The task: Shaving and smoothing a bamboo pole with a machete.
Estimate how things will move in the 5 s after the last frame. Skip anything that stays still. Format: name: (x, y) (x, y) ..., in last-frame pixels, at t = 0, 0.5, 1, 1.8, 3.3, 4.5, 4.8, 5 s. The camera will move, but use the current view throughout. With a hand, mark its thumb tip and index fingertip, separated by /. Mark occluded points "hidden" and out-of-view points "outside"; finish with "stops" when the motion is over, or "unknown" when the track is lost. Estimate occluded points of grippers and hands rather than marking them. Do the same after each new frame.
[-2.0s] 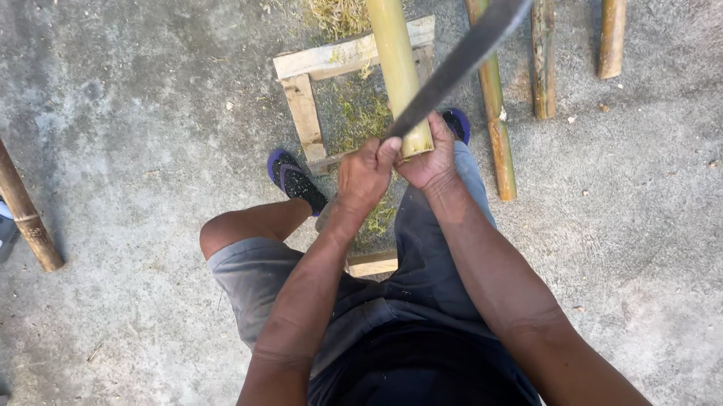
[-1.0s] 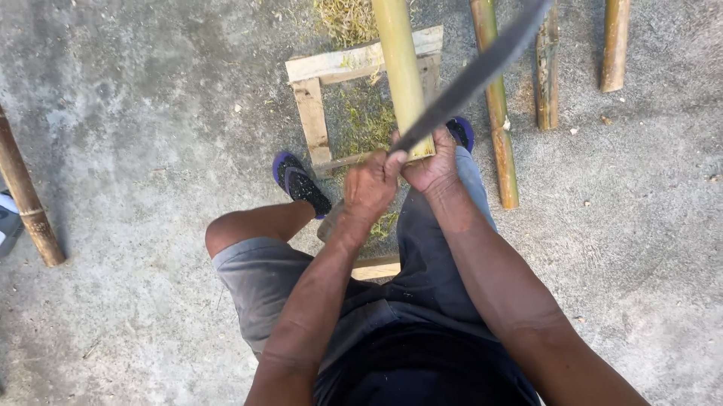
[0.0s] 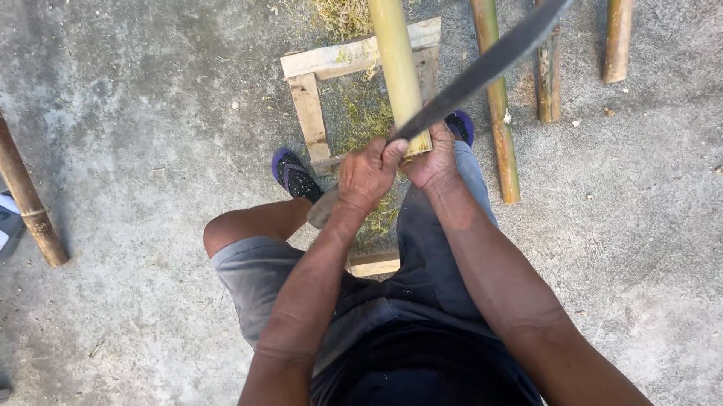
machete with wooden handle: (436, 108) (461, 126) (448, 119) (428, 103) (401, 97) (442, 118) (424, 97) (401, 79)
pale shaved bamboo pole: (400, 71) (405, 72) (405, 69) (401, 72) (407, 84) (394, 68) stops
left hand: (404, 142)/(387, 152) (415, 157)/(400, 157) (403, 144)/(385, 153) (399, 149)/(383, 163) (384, 142)/(375, 163) (402, 136)/(383, 145) (386, 126)/(369, 138) (380, 116)/(364, 133)

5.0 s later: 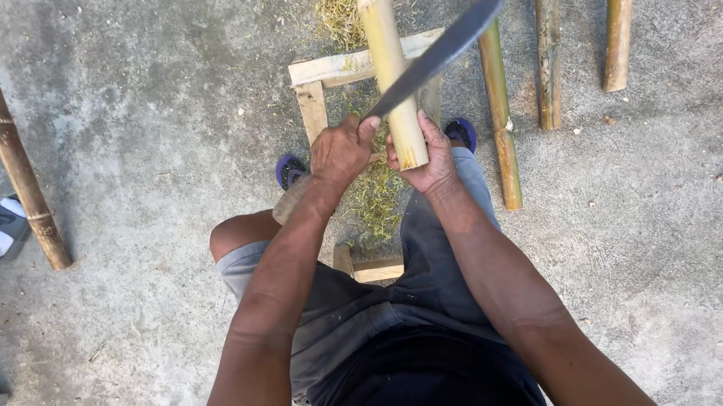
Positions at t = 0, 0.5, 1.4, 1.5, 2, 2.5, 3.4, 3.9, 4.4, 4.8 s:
machete with wooden handle: (400, 88) (429, 119) (408, 98) (407, 96) (422, 116) (421, 128) (404, 100) (447, 141) (429, 121) (433, 127)
left hand: (380, 124)/(364, 140) (396, 142)/(377, 152) (386, 131)/(368, 144) (384, 131)/(366, 143) (397, 150)/(377, 162) (393, 150)/(373, 163) (384, 139)/(376, 158) (401, 152)/(388, 160) (398, 154)/(382, 164) (399, 152)/(381, 161)

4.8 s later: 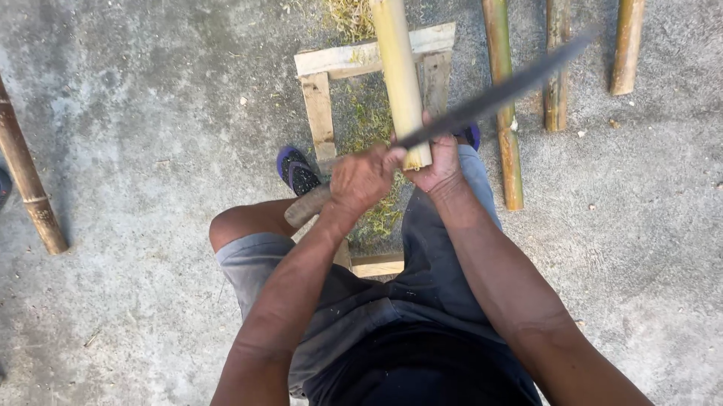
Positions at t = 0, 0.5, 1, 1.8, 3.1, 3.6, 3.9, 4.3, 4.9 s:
machete with wooden handle: (441, 124) (438, 133) (439, 136) (442, 118) (439, 138) (446, 120) (448, 145) (434, 105) (442, 116)
left hand: (405, 149)/(386, 157) (405, 152)/(387, 160) (403, 154)/(381, 164) (403, 148)/(390, 156) (404, 158)/(386, 165) (403, 139)/(387, 143) (405, 154)/(390, 152) (402, 135)/(390, 144) (408, 150)/(394, 152)

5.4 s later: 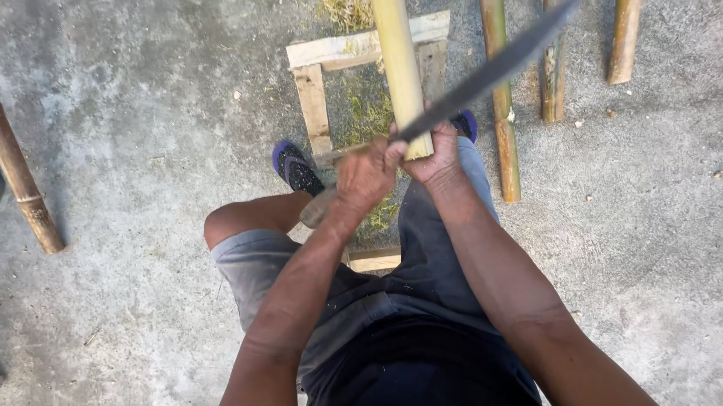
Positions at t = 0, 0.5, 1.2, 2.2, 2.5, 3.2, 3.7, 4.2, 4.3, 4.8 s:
machete with wooden handle: (438, 111) (431, 101) (455, 125) (399, 78) (415, 81) (430, 121) (428, 111) (429, 105) (441, 135) (432, 114)
pale shaved bamboo pole: (403, 74) (405, 78) (404, 78) (402, 92) (406, 67) (402, 68) (401, 66) (401, 69) (401, 66) (400, 74)
left hand: (406, 147)/(391, 153) (402, 132)/(388, 140) (414, 158)/(399, 152) (383, 115)/(379, 133) (395, 106)/(378, 117) (398, 137)/(379, 150) (399, 142)/(379, 150) (398, 144)/(380, 159) (404, 154)/(383, 167) (397, 146)/(381, 156)

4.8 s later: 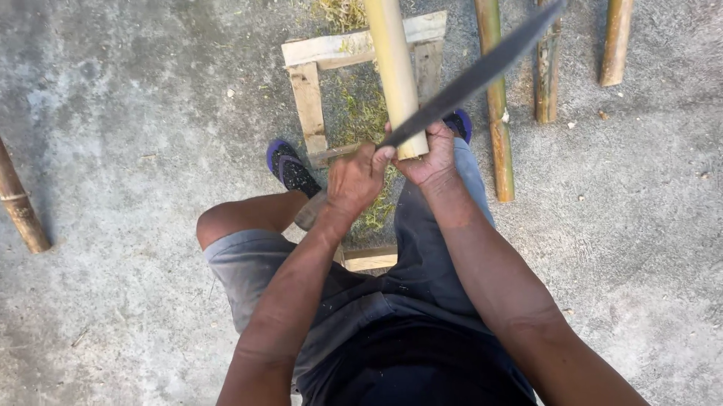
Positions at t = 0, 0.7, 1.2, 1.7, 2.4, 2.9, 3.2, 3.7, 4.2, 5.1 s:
machete with wooden handle: (427, 115) (431, 116) (365, 109) (291, 143) (312, 146) (309, 156) (334, 169) (337, 186) (338, 180) (327, 143)
pale shaved bamboo pole: (396, 74) (397, 73) (388, 68) (346, 58) (344, 64) (344, 64) (344, 64) (338, 4) outside (393, 28)
left hand: (392, 147)/(376, 156) (402, 153)/(388, 155) (355, 163)/(358, 179) (318, 174)/(317, 189) (328, 174)/(335, 177) (321, 182)/(327, 183) (350, 196)/(349, 194) (357, 212)/(359, 207) (360, 208)/(360, 203) (343, 173)/(339, 166)
right hand: (429, 106)/(407, 106) (422, 108)/(399, 106) (399, 122)/(393, 119) (380, 156)/(386, 147) (558, 207)/(582, 191) (533, 272)/(536, 263) (529, 180)/(545, 159) (382, 168)/(403, 149) (373, 165)/(387, 155) (397, 174)/(406, 155)

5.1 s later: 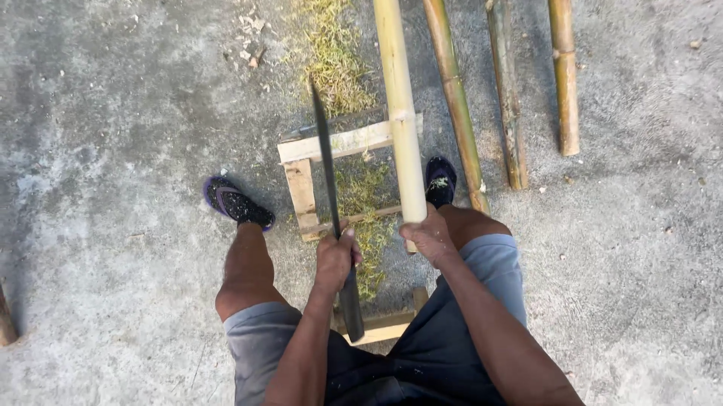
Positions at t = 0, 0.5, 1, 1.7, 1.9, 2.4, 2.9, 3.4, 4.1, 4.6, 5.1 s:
machete with wooden handle: (333, 203) (395, 157) (385, 153) (381, 140) (385, 137) (362, 103) (388, 126) (374, 113) (385, 125) (377, 110) (379, 110)
pale shaved bamboo pole: (402, 122) (403, 124) (406, 123) (405, 133) (405, 131) (406, 132) (403, 134) (400, 141) stops
left hand: (351, 231)/(345, 223) (391, 168)/(368, 184) (393, 157)/(357, 167) (389, 145)/(353, 158) (387, 148)/(362, 151) (358, 106)/(350, 124) (383, 131)/(366, 142) (371, 119)/(357, 131) (378, 130)/(364, 142) (375, 115)/(368, 132) (373, 121)/(365, 135)
right hand: (401, 230)/(407, 210) (395, 239)/(400, 221) (395, 246)/(399, 224) (392, 247)/(395, 224) (390, 245)/(395, 226) (391, 244)/(397, 217) (391, 246)/(399, 220) (389, 249)/(401, 222) (388, 246)/(400, 217) (391, 249)/(398, 221) (391, 250)/(398, 223)

